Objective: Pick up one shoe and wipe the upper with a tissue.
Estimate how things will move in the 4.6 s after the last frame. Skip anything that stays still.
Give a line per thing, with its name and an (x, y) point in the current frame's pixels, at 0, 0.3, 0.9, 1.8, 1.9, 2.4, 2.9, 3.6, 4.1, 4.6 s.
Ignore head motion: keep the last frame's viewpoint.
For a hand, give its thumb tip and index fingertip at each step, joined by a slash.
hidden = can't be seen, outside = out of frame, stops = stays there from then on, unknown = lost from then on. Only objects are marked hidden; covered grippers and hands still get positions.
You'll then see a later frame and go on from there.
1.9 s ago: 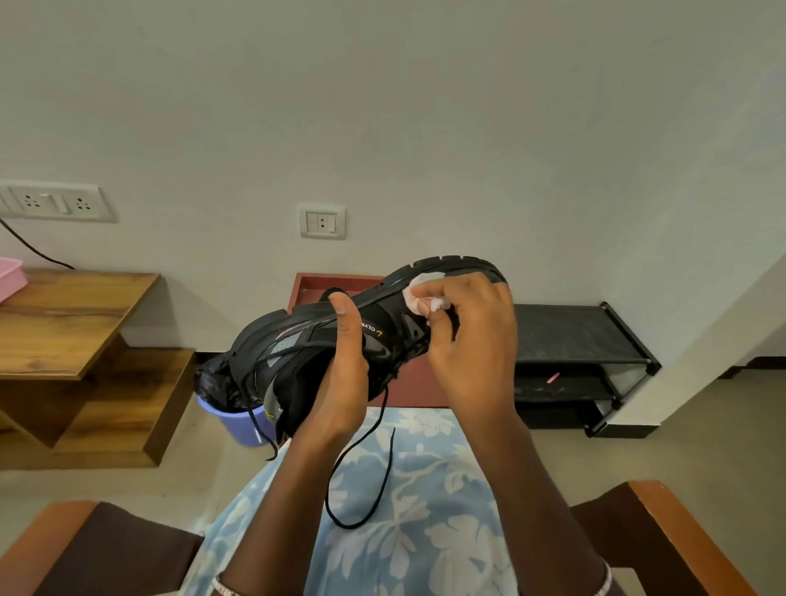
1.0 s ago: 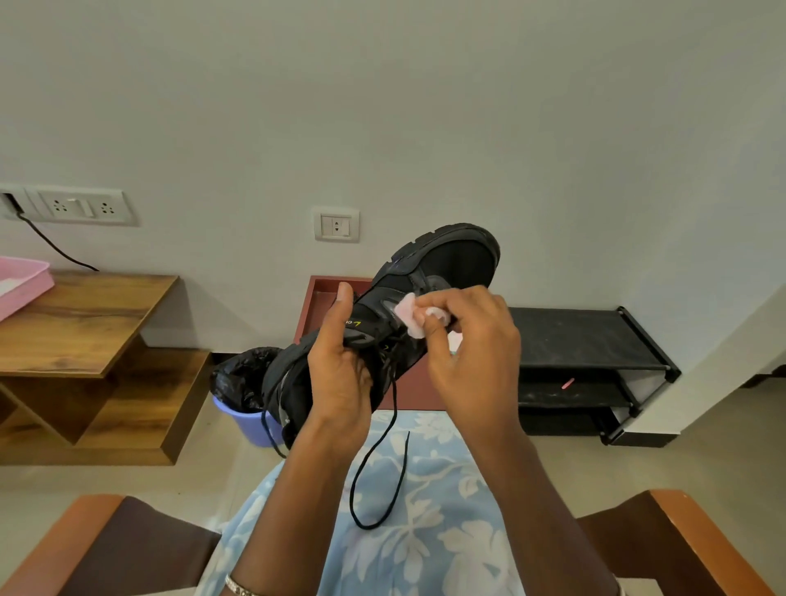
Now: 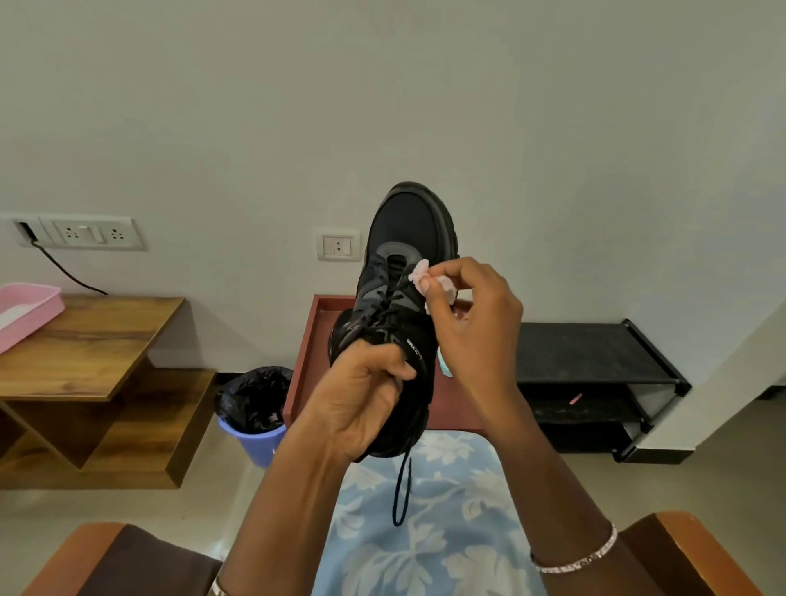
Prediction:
black lace-up sneaker: (393, 307) (387, 306) (375, 310) (376, 315) (375, 314) (378, 312) (376, 315) (375, 310) (368, 325) (356, 334)
crumpled pale pink tissue: (429, 281) (410, 287) (388, 361) (396, 302) (401, 330) (402, 298) (402, 324) (409, 309) (412, 348) (411, 379)
left hand: (414, 371)/(427, 306) (409, 328)/(415, 304) (360, 309)/(411, 323) (407, 349)/(420, 324) (403, 345)/(413, 328) (386, 322)/(404, 313) (373, 316)/(398, 315) (386, 323)/(401, 319) (352, 310)/(398, 317) (331, 307)/(389, 319)
right hand: (427, 276)/(431, 275) (416, 285)/(417, 286) (394, 354)/(386, 345) (406, 308)/(400, 297) (405, 329)/(402, 321) (404, 297)/(405, 293) (405, 317)/(402, 318) (409, 302)/(409, 302) (414, 345)/(411, 343) (420, 379)/(415, 372)

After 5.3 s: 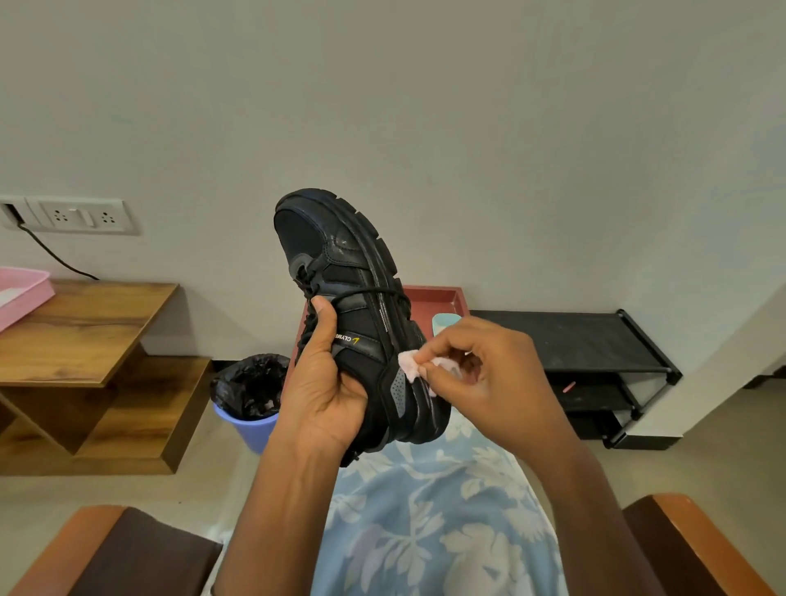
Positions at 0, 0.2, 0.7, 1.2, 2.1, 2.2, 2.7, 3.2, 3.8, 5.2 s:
black lace-up sneaker: (360, 320) (361, 320) (357, 299) (357, 305) (374, 313) (375, 314) (370, 317) (368, 316) (380, 303) (366, 309)
crumpled pale pink tissue: (416, 365) (411, 329) (405, 324) (399, 322) (410, 341) (416, 327) (406, 317) (422, 329) (440, 334) (411, 329)
left hand: (330, 292)/(384, 297) (334, 293)/(401, 304) (368, 325)/(401, 304) (357, 309)/(393, 302) (366, 301)/(408, 298) (363, 302)/(404, 297) (357, 302)/(397, 297) (357, 303)/(390, 296) (364, 284)/(395, 276) (361, 289)/(410, 297)
right hand: (424, 366)/(416, 361) (415, 324)/(406, 319) (404, 338)/(396, 307) (395, 325)/(393, 311) (413, 338)/(413, 334) (416, 330)/(416, 326) (409, 323)/(403, 316) (423, 329)/(416, 326) (449, 338)/(438, 311) (415, 330)/(403, 317)

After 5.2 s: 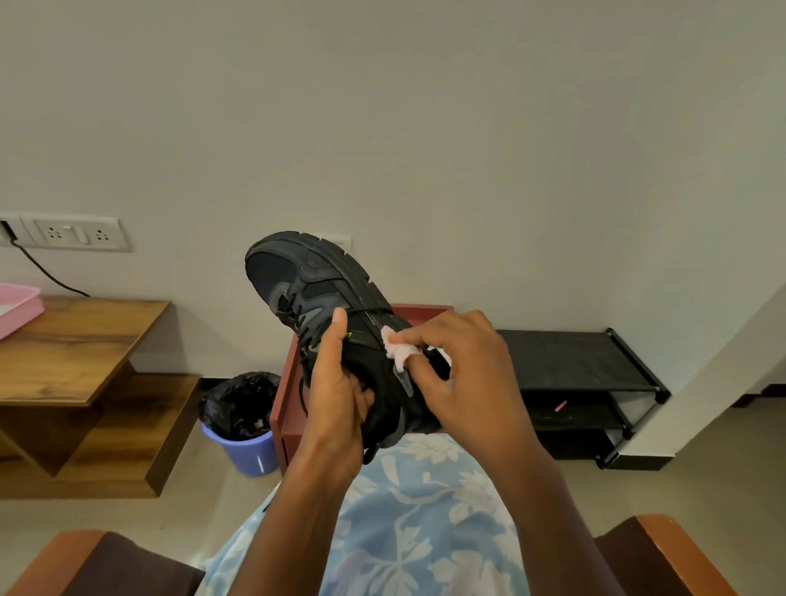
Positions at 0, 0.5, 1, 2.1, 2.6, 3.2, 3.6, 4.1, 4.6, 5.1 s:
black lace-up sneaker: (354, 329) (342, 328) (315, 321) (327, 321) (332, 325) (325, 332) (327, 334) (311, 335) (304, 340) (292, 336)
crumpled pale pink tissue: (398, 349) (380, 352) (365, 367) (383, 348) (378, 323) (391, 342) (406, 340) (418, 385) (413, 397) (405, 403)
left hand: (349, 310)/(397, 318) (329, 307)/(395, 315) (341, 311)/(395, 329) (353, 312)/(374, 319) (353, 307)/(379, 313) (372, 356)/(372, 338) (376, 359)/(371, 340) (361, 356)/(363, 346) (356, 347)/(356, 341) (348, 348)/(351, 343)
right hand: (401, 350)/(390, 337) (381, 359)/(369, 343) (368, 370)/(360, 353) (388, 356)/(378, 342) (384, 321)/(369, 310) (391, 345)/(381, 340) (411, 341)/(401, 336) (427, 382)/(412, 373) (416, 398)/(410, 390) (405, 399)/(401, 391)

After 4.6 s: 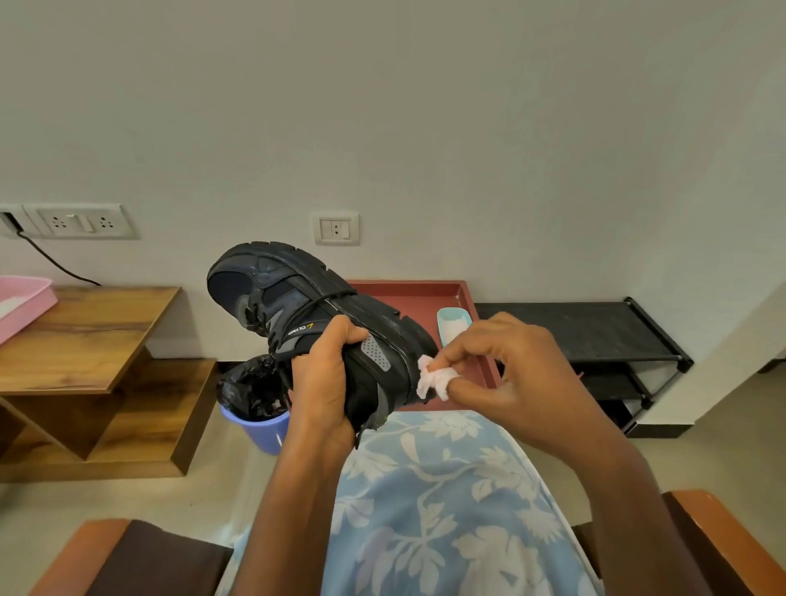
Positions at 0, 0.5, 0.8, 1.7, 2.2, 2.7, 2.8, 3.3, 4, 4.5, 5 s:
black lace-up sneaker: (317, 322) (305, 319) (296, 315) (316, 315) (327, 311) (318, 311) (319, 317) (300, 323) (310, 321) (324, 308) (317, 308)
crumpled pale pink tissue: (435, 379) (427, 385) (396, 349) (387, 339) (381, 325) (390, 339) (384, 325) (364, 357) (398, 344) (395, 308) (442, 353)
left hand: (372, 328)/(372, 321) (364, 329)/(366, 324) (361, 331)/(360, 333) (376, 339)/(376, 337) (380, 313)/(395, 318) (356, 294)/(381, 306) (356, 299)/(388, 308) (330, 298)/(371, 313) (377, 314)/(378, 331) (394, 307)/(400, 337) (373, 305)/(365, 329)
right hand: (438, 379)/(431, 371) (426, 380)/(422, 372) (402, 343)/(392, 342) (382, 342)/(378, 333) (376, 321)/(370, 314) (388, 336)/(382, 328) (381, 324)/(375, 315) (366, 354)/(362, 344) (401, 339)/(400, 338) (398, 303)/(389, 297) (443, 351)/(437, 348)

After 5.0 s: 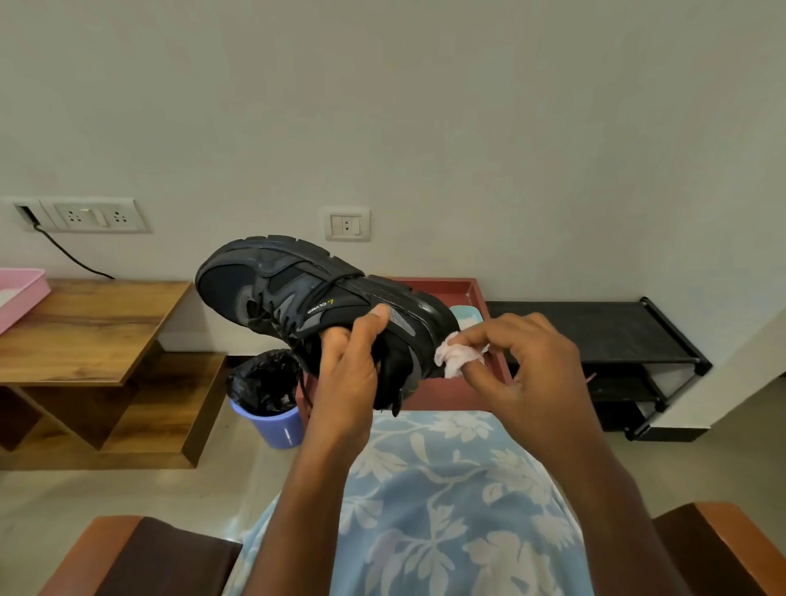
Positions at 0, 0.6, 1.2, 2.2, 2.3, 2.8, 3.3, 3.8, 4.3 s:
black lace-up sneaker: (329, 307) (321, 317) (330, 316) (329, 314) (331, 310) (334, 317) (327, 323) (316, 323) (324, 329)
crumpled pale pink tissue: (457, 355) (439, 351) (451, 350) (420, 366) (420, 359) (419, 364) (399, 348) (392, 363) (400, 342)
left hand: (386, 305)/(378, 329) (379, 314)/(358, 338) (384, 312)/(364, 327) (365, 296)/(368, 316) (371, 297)/(373, 318) (370, 300)/(371, 328) (338, 290)/(382, 310) (318, 299)/(370, 305) (349, 294)/(372, 310)
right hand: (458, 353)/(452, 350) (455, 355)/(439, 338) (467, 355)/(455, 335) (433, 362)/(417, 349) (423, 344)/(410, 332) (436, 362)/(424, 351) (403, 344)/(401, 334) (392, 358)/(388, 348) (415, 344)/(411, 333)

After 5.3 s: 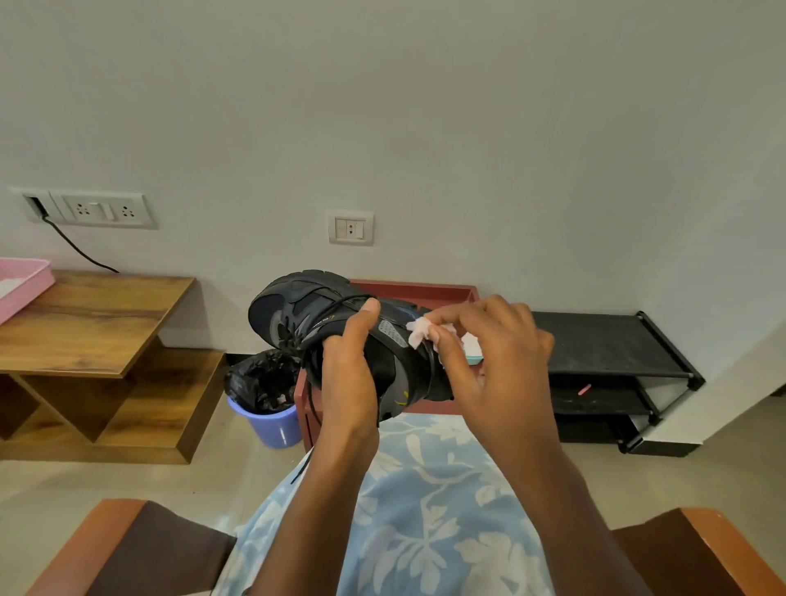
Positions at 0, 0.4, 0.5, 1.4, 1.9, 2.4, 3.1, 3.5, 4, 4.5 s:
black lace-up sneaker: (344, 322) (355, 334) (360, 334) (373, 343) (373, 344) (358, 338) (357, 337) (369, 339) stops
crumpled pale pink tissue: (421, 332) (430, 360) (429, 329) (427, 342) (434, 348) (421, 333) (439, 347) (424, 307) (423, 330) (399, 346)
left hand: (378, 299)/(381, 308) (358, 298)/(374, 307) (366, 298)/(386, 308) (363, 281)/(404, 308) (358, 291)/(401, 313) (333, 284)/(383, 301) (324, 287)/(380, 300) (349, 287)/(397, 299) (343, 288)/(404, 306) (327, 289)/(397, 317)
right hand: (438, 322)/(428, 320) (449, 348)/(438, 344) (450, 324)/(440, 319) (451, 346)/(440, 341) (451, 371)/(448, 354) (442, 344)/(437, 315) (449, 354)/(453, 345) (435, 304)/(432, 290) (431, 338)/(429, 322) (416, 343)/(411, 332)

